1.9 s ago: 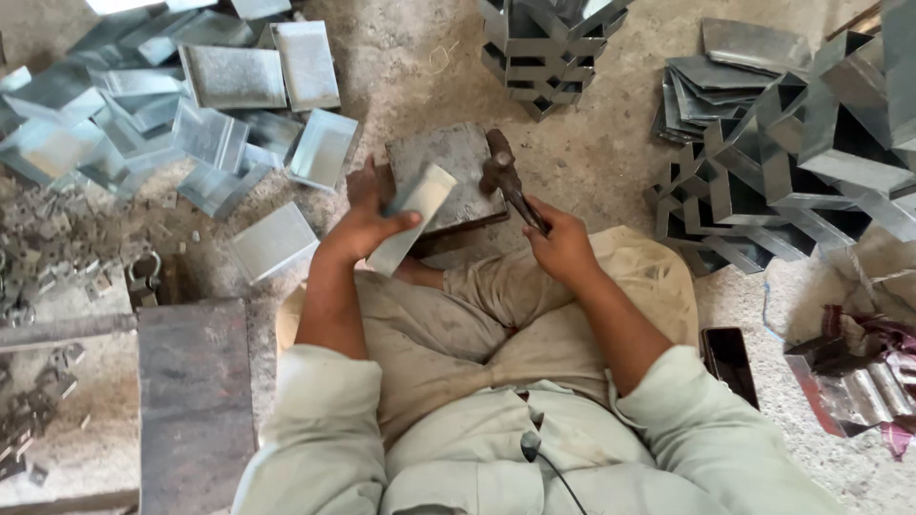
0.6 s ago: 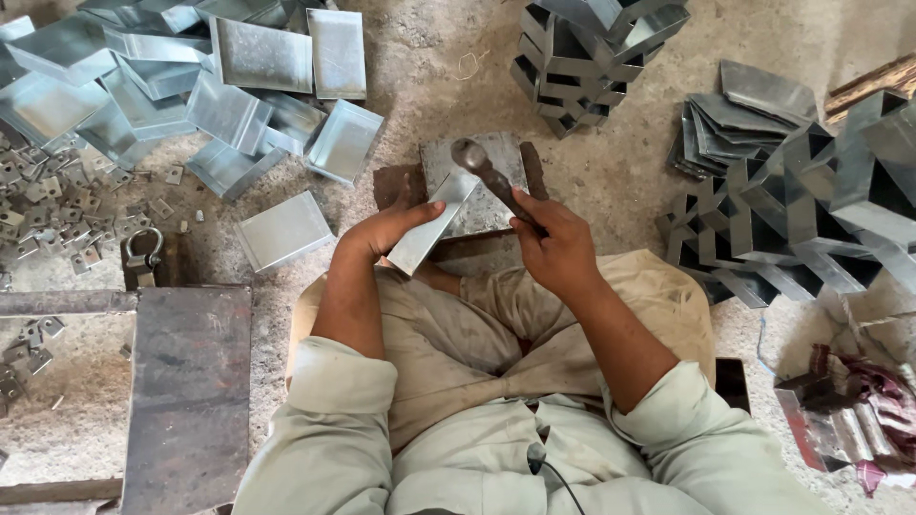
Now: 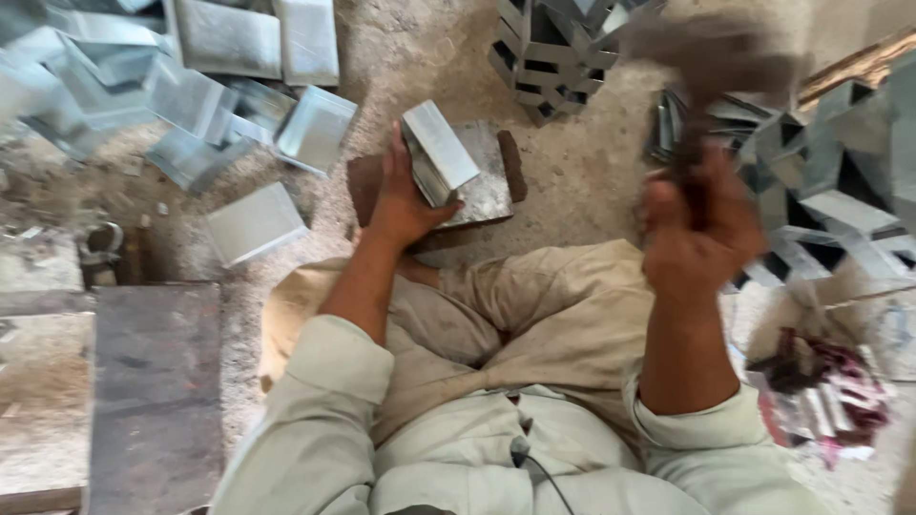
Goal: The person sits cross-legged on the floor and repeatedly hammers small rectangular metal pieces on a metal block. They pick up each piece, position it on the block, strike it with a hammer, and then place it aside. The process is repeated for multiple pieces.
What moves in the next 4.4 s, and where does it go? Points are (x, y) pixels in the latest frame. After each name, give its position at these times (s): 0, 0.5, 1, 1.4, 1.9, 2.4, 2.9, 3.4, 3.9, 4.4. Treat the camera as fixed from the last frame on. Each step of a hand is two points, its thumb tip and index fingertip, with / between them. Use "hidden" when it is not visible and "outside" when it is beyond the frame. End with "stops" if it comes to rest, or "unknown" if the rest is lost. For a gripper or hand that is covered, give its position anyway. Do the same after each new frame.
hammer: (701, 107) (526, 183) (522, 179) (517, 203) (488, 211) (486, 210) (484, 206) (490, 225) stops
small folded sheet-metal tray: (437, 152) (432, 145) (440, 141) (445, 143) (396, 160) (249, 171) (29, 187) stops
small folded sheet-metal tray: hidden hidden hidden outside outside outside outside outside outside (491, 94)
left hand: (462, 206)/(391, 118) (453, 198)/(386, 113) (453, 203)/(393, 117) (452, 204)/(387, 118) (411, 210)/(380, 166) (279, 58)/(252, 26) (398, 166)/(379, 143) (392, 144)/(382, 133) (401, 130)/(390, 119) (379, 135)/(414, 151)
right hand: (661, 183)/(697, 148) (544, 225)/(555, 194) (526, 224)/(538, 194) (514, 224)/(514, 203) (496, 244)/(499, 212) (493, 246)/(498, 216) (494, 241)/(502, 212) (541, 157)/(551, 137) outside (518, 142)/(514, 134)

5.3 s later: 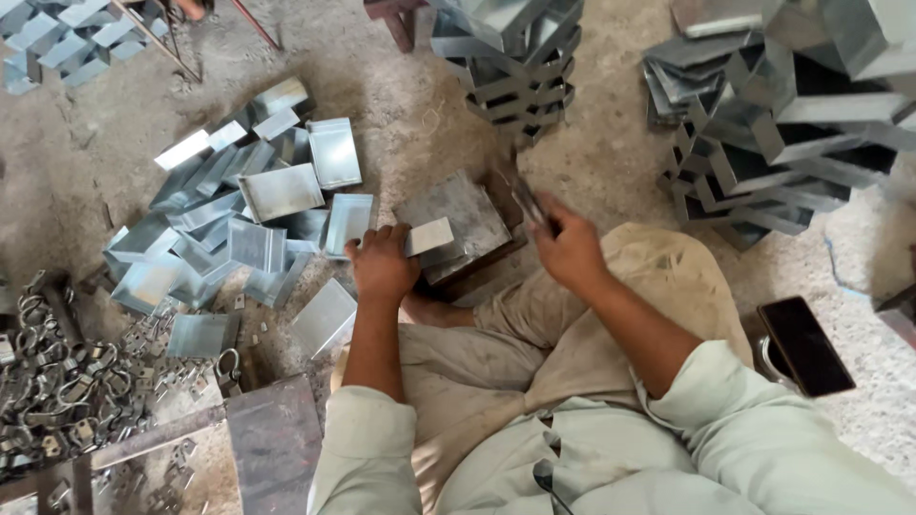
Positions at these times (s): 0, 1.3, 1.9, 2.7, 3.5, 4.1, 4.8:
hammer: (527, 200) (486, 205) (520, 176) (440, 180) (479, 202) (489, 230) (467, 237)
small folded sheet-metal tray: (426, 243) (426, 245) (413, 230) (438, 235) (418, 248) (411, 239) (412, 238)
left hand: (409, 256)/(406, 227) (408, 256)/(404, 236) (401, 239)/(386, 228) (418, 238)/(415, 230) (398, 243)/(405, 232) (426, 239)/(378, 211) (433, 282)/(378, 225)
right hand: (532, 224)/(539, 191) (496, 238)/(493, 207) (531, 215)/(538, 181) (469, 212)/(469, 178) (499, 236)/(503, 209) (505, 258)/(508, 234) (487, 253)/(481, 231)

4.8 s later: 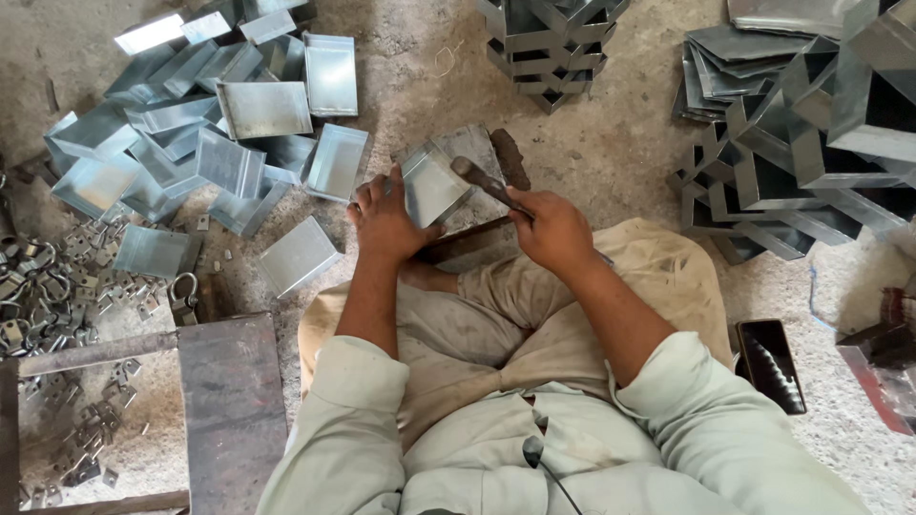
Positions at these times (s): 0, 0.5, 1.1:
hammer: (497, 190) (688, 123) (525, 172)
small folded sheet-metal tray: (431, 183) (416, 216) (431, 191)
left hand: (443, 233)/(394, 163) (403, 208)/(413, 220) (446, 232)/(393, 172)
right hand: (512, 210)/(510, 186) (633, 195)/(661, 172) (534, 206)/(540, 181)

